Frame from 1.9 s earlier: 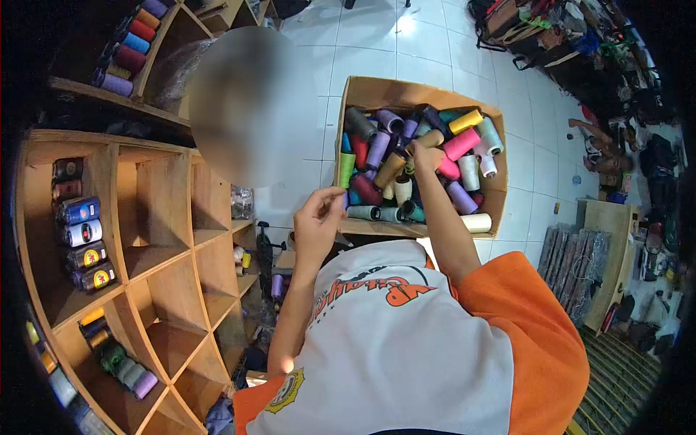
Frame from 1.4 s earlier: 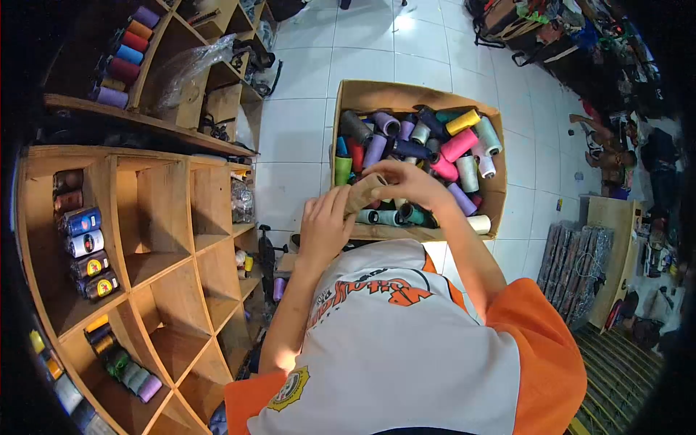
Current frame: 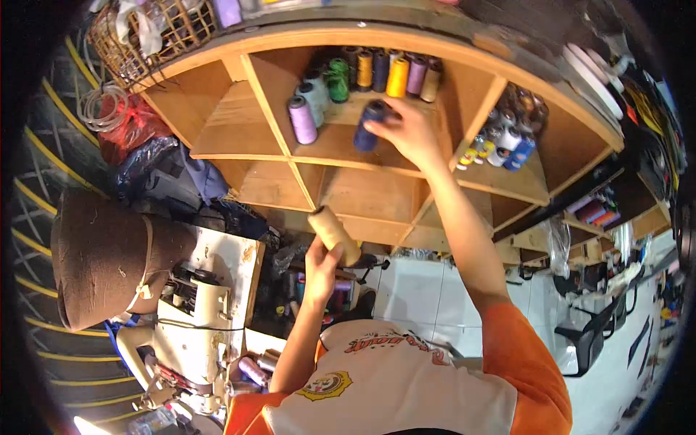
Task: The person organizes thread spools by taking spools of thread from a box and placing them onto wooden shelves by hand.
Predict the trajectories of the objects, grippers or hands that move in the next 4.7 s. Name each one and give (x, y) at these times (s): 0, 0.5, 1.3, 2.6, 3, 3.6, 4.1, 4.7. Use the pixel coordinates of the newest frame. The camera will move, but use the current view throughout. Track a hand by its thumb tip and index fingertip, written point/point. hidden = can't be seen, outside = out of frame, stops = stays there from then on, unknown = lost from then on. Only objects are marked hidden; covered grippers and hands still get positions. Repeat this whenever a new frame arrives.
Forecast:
tan thread spool: (334, 235) (314, 238) (335, 163) (330, 101) stops
navy thread spool: (371, 125) (336, 87) stops
lavender thread spool: (472, 395) (472, 395) (472, 395) (472, 395) (472, 395) (471, 398) (463, 409) (381, 183)
golden brown thread spool: (509, 433) (509, 433) (509, 433) (509, 433) (509, 433) (509, 433) (509, 433) (494, 391)
left hand: (340, 245)/(340, 228) (319, 245)/(318, 231) (350, 169)/(336, 163) (452, 307)/(456, 305) (484, 383)/(485, 384) (466, 390)/(469, 389) (456, 404)/(475, 402) (398, 209)/(379, 186)
right hand: (366, 126)/(380, 101) (330, 91)/(344, 75) (348, 186)/(354, 157) (466, 280)/(466, 276) (479, 399)/(480, 401) (471, 397)/(462, 401) (472, 414)/(464, 409) (455, 409)/(466, 405)

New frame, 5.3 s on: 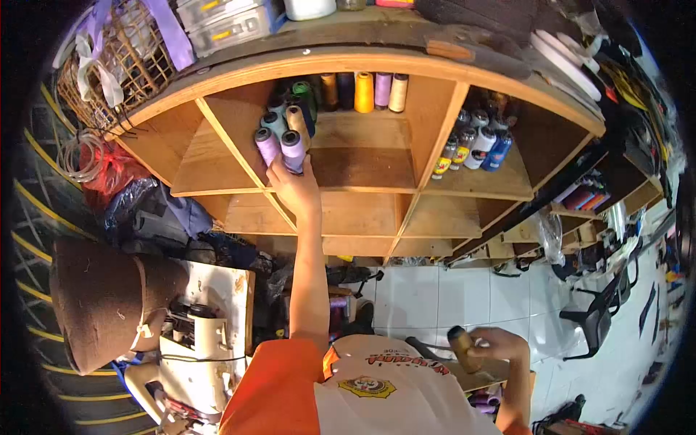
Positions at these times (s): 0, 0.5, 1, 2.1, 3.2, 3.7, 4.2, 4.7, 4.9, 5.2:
golden brown thread spool: (464, 349) (360, 141) (323, 98) stops
maroon thread spool: (450, 393) (450, 393) (450, 393) (450, 393) (454, 377) (437, 348) (373, 255) (308, 268) (310, 266) (321, 265)
pale blue-green thread spool: (431, 413) (431, 413) (431, 413) (431, 413) (431, 413) (453, 391) (490, 347) (336, 121) (327, 113) (323, 112)
left hand: (308, 157)/(281, 154) (310, 161)/(283, 158) (319, 230)/(299, 220) (473, 347)/(482, 344) (479, 406)/(489, 390) (459, 371)/(463, 356) (378, 276)/(376, 259) (302, 278)/(306, 264) (301, 272)/(305, 260) (314, 270)/(317, 259)
right hand: (468, 353)/(468, 341) (364, 151)/(373, 135) (322, 105)/(331, 92) (514, 398)/(515, 393) (494, 406)/(487, 399) (434, 399)/(435, 407) (491, 367)/(481, 352) (329, 140)/(340, 133) (322, 130)/(331, 120) (321, 130)/(330, 119)

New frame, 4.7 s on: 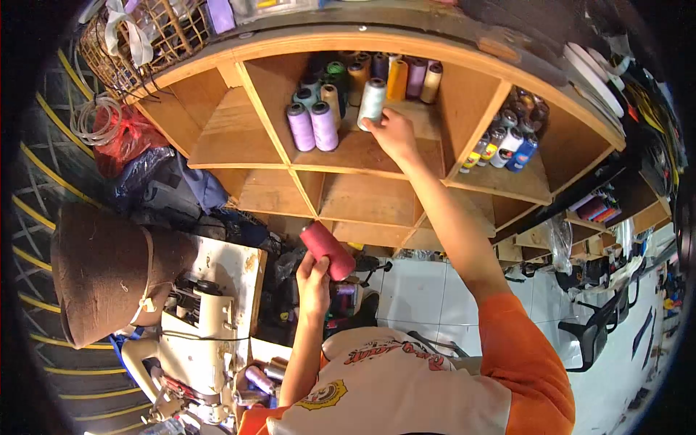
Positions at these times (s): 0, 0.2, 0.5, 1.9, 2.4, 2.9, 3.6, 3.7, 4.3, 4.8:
maroon thread spool: (327, 250) (328, 247) (340, 246) (354, 104) stops
pale blue-green thread spool: (372, 104) (360, 96) (355, 95) (353, 82) stops
cream thread spool with dark core: (451, 417) (451, 417) (451, 417) (451, 417) (451, 417) (451, 417) (491, 400) (483, 395) (469, 328) (400, 255)
green thread spool: (435, 427) (435, 427) (435, 427) (435, 427) (435, 427) (435, 427) (435, 427) (435, 427) (464, 394) (498, 347)
left hand: (326, 258)/(330, 244) (325, 253)/(328, 240) (338, 252)/(340, 241) (355, 227)/(332, 199) (439, 283)/(446, 266) (489, 393)/(501, 388) (488, 411)/(490, 401) (491, 409)/(494, 400) (476, 339)/(476, 325) (408, 267)/(402, 250)
right hand: (363, 122)/(374, 116) (354, 113)/(363, 103) (351, 112)/(362, 103) (343, 118)/(359, 102) (472, 301)/(479, 278) (465, 410)/(467, 409) (494, 423)/(495, 417) (481, 419)/(487, 411) (438, 422)/(451, 414) (483, 369)/(485, 347)

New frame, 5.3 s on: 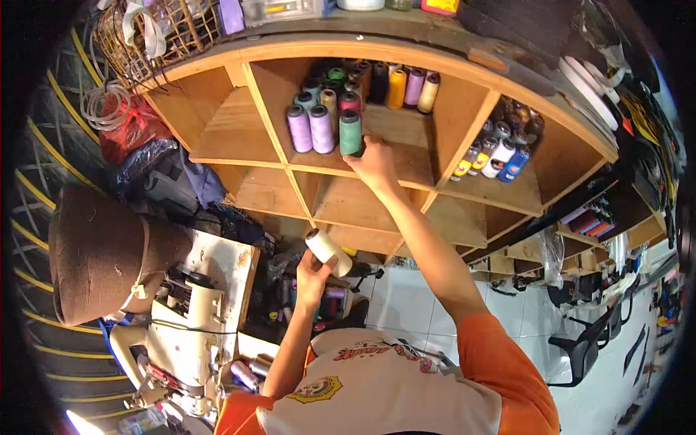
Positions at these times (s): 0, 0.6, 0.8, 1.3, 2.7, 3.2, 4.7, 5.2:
cream thread spool with dark core: (328, 252) (339, 218) (364, 185) (380, 97) (374, 89) stops
pale yellow spool with green core: hidden hidden hidden hidden hidden (437, 413) (453, 357) (405, 290)
pale gray-blue thread spool: (431, 422) (431, 422) (431, 422) (431, 422) (431, 422) (431, 422) hidden (458, 423)
left hand: (334, 258)/(328, 247) (346, 224)/(339, 213) (374, 199)/(361, 180) (373, 222)/(355, 190) (432, 307)/(438, 300) (468, 395)/(476, 395) (452, 354)/(454, 337) (404, 275)/(402, 265)
right hand: (347, 155)/(363, 142) (351, 188)/(365, 173) (369, 221)/(377, 186) (375, 117)/(388, 102) (487, 336)/(492, 326) (437, 409)/(434, 414) (411, 411)/(417, 406) (461, 433)/(462, 425)

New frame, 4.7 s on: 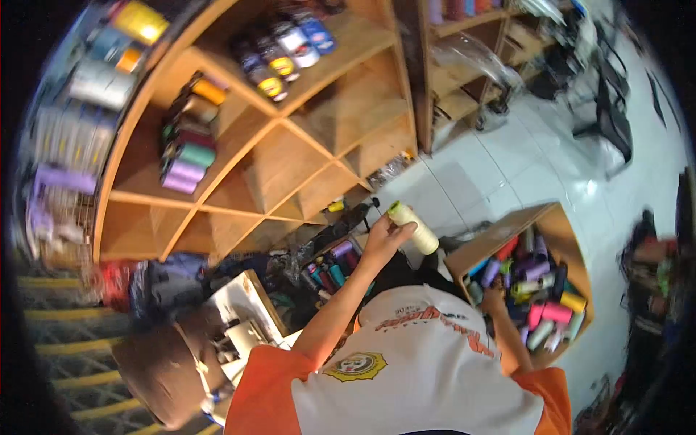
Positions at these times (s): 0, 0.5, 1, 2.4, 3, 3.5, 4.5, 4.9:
pale yellow spool with green core: (413, 228) (309, 210) (269, 215) (213, 147) (200, 124) stops
pale gray-blue thread spool: hidden (502, 288) (198, 144) (154, 134) (154, 134) hidden hidden hidden
large cream thread spool: hidden hidden hidden hidden hidden hidden (517, 364) (563, 330)
left hand: (412, 227)/(407, 208) (301, 200)/(301, 193) (262, 207)/(265, 199) (225, 181)/(196, 183) (244, 213)/(223, 212) (298, 194)/(297, 191) (491, 274)/(497, 268) (498, 317)/(516, 290)
right hand: (481, 297)/(484, 289) (522, 296)/(519, 286) (213, 160)/(210, 137) (223, 161)/(222, 143) (209, 137)/(209, 123) (302, 181)/(300, 176) (498, 360)/(508, 351) (534, 306)/(528, 290)

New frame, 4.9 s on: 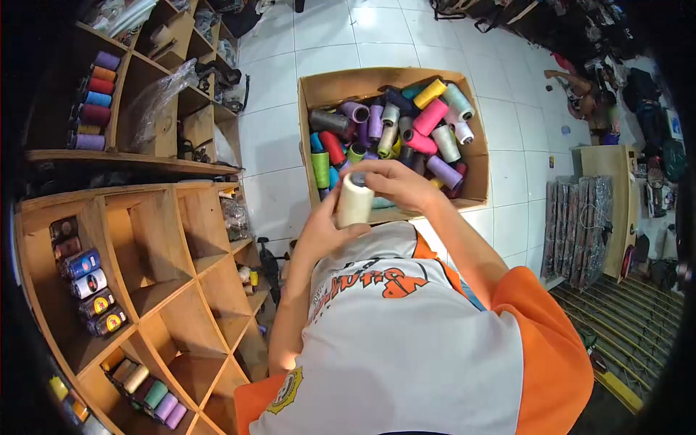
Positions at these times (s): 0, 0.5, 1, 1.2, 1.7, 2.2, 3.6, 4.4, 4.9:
large cream thread spool: (355, 200) (300, 222) (273, 238) (300, 246) (273, 268) (267, 284) (168, 302) (136, 297) (116, 276)
white labeled thread spool: (461, 129) (460, 127) (460, 134) (381, 172) (264, 238) (254, 260) (135, 303) (106, 297) (81, 263)
dark gray thread spool: (328, 122) (328, 122) (328, 122) (328, 122) (328, 122) (327, 127) (70, 241) (65, 254) (65, 254)
left hand: (363, 220)/(347, 183) (317, 235)/(304, 216) (290, 248)/(277, 229) (312, 272)/(305, 225) (280, 288)/(274, 250) (275, 299)/(262, 269) (174, 308)/(165, 292) (140, 304)/(134, 284) (122, 283)/(114, 266)
right hand: (361, 180)/(344, 175) (462, 135)/(474, 130) (462, 132)/(478, 132) (399, 174)/(399, 149) (338, 125)/(347, 122) (330, 137)/(335, 136) (78, 243)/(65, 232) (106, 258)/(103, 258) (107, 254)/(100, 247)

